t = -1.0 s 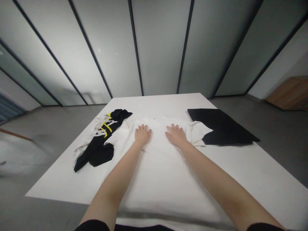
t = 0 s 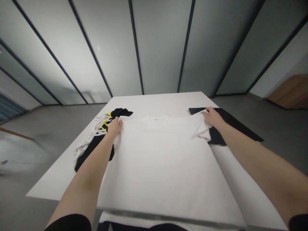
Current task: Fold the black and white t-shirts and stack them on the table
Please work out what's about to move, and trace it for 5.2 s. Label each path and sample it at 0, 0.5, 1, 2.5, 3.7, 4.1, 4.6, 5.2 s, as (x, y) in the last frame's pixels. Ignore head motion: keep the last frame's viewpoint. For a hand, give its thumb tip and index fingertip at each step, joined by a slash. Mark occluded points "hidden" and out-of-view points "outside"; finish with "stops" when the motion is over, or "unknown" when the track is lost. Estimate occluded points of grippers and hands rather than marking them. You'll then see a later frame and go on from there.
white t-shirt: (163, 162) (162, 160) (163, 158) (168, 155) (163, 156) (163, 156) stops
left hand: (121, 121)/(119, 121) (130, 122)/(129, 118) (151, 127)/(146, 122) (142, 130)/(139, 125) stops
right hand: (203, 113)/(202, 112) (189, 115)/(189, 112) (164, 130)/(168, 124) (204, 124)/(213, 123) (177, 123)/(177, 124) (175, 121)/(177, 121) (175, 122)/(178, 118) (174, 120)/(178, 115)

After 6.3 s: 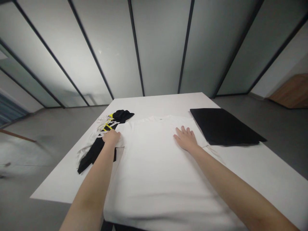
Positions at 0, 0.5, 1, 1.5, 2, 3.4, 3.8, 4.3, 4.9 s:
white t-shirt: (159, 164) (158, 160) (160, 160) (161, 160) (162, 160) (162, 163) (163, 165) (163, 168) (162, 170)
left hand: (118, 133)/(114, 133) (130, 123)/(127, 123) (138, 130)/(132, 131) (143, 120)/(144, 119) (144, 133)/(141, 129) (139, 129)/(135, 126) (141, 131)/(135, 126) (138, 137)/(132, 132) (153, 132)/(148, 126)
right hand: (175, 135)/(176, 129) (173, 133)/(174, 126) (172, 132)/(174, 126) (173, 133)/(174, 126) (173, 133)/(174, 126) (179, 127)/(183, 122) (181, 128)/(183, 123) (180, 134)/(181, 128) (170, 131)/(170, 125)

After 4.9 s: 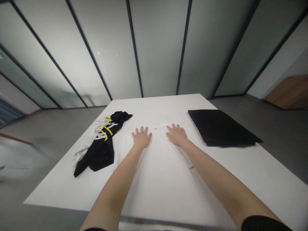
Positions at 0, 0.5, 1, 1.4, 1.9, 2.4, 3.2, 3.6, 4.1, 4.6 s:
white t-shirt: (160, 173) (160, 175) (159, 173) (158, 160) (159, 158) (160, 157) (160, 147) (162, 148) (158, 147) (156, 147)
left hand: (150, 134)/(146, 128) (135, 138)/(131, 133) (139, 147)/(132, 139) (140, 132)/(135, 127) (131, 129)/(133, 127) (146, 150)/(139, 140) (134, 131)/(130, 127) (140, 133)/(137, 130) (120, 126)/(117, 125) (127, 124)/(122, 123)
right hand: (168, 133)/(168, 127) (177, 135)/(177, 129) (173, 142)/(176, 134) (170, 129)/(172, 124) (176, 129)/(176, 125) (173, 147)/(175, 137) (175, 127)/(177, 124) stops

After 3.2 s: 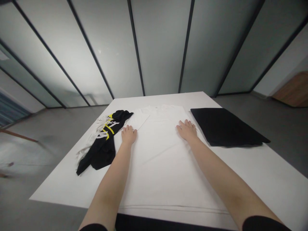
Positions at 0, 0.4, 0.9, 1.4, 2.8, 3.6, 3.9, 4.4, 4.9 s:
left hand: (135, 130)/(132, 126) (141, 132)/(138, 129) (121, 125)/(118, 123) (128, 123)/(123, 122) (153, 132)/(146, 126) (147, 136)/(145, 130) (154, 142)/(156, 133) (161, 136)/(160, 137) (189, 123)/(189, 127)
right hand: (178, 126)/(179, 123) (179, 129)/(181, 125) (179, 129)/(181, 125) (177, 128)/(180, 123) (161, 133)/(166, 125) (184, 139)/(183, 132) (190, 142)/(190, 133) (197, 142)/(198, 144) (193, 140)/(192, 136)

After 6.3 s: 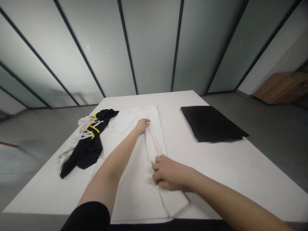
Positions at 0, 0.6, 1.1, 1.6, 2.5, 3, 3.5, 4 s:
white t-shirt: (137, 150) (137, 150) (134, 139) (133, 137) stops
left hand: (148, 124)/(150, 122) (158, 131)/(156, 127) (158, 125)/(154, 119) (157, 124)/(154, 118) (160, 126)/(156, 120) (160, 126)/(156, 120) (155, 124)/(155, 121) (156, 125)/(156, 120)
right hand: (160, 184)/(158, 186) (155, 165)/(149, 167) (159, 168)/(151, 169) (155, 177)/(150, 181) (178, 181)/(172, 169) (165, 162)/(175, 166) (153, 158)/(152, 143) (167, 193)/(155, 173)

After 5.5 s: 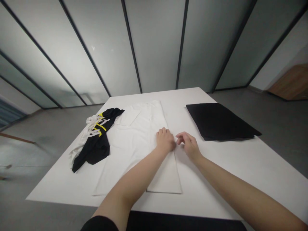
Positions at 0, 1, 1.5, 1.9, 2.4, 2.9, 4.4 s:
white t-shirt: (141, 140) (138, 136) (139, 140) (140, 147) (139, 147) (141, 159) (143, 144)
left hand: (171, 135)/(168, 133) (158, 127)/(162, 122) (160, 135)/(160, 131) (159, 151)/(158, 141) (161, 156)/(160, 143) (164, 158)/(163, 149) (155, 122)/(160, 119)
right hand: (183, 132)/(176, 138) (159, 168)/(151, 157) (170, 146)/(163, 152) (160, 147)/(154, 140) (161, 132)/(161, 123) (164, 145)/(165, 135) (164, 133)/(162, 134)

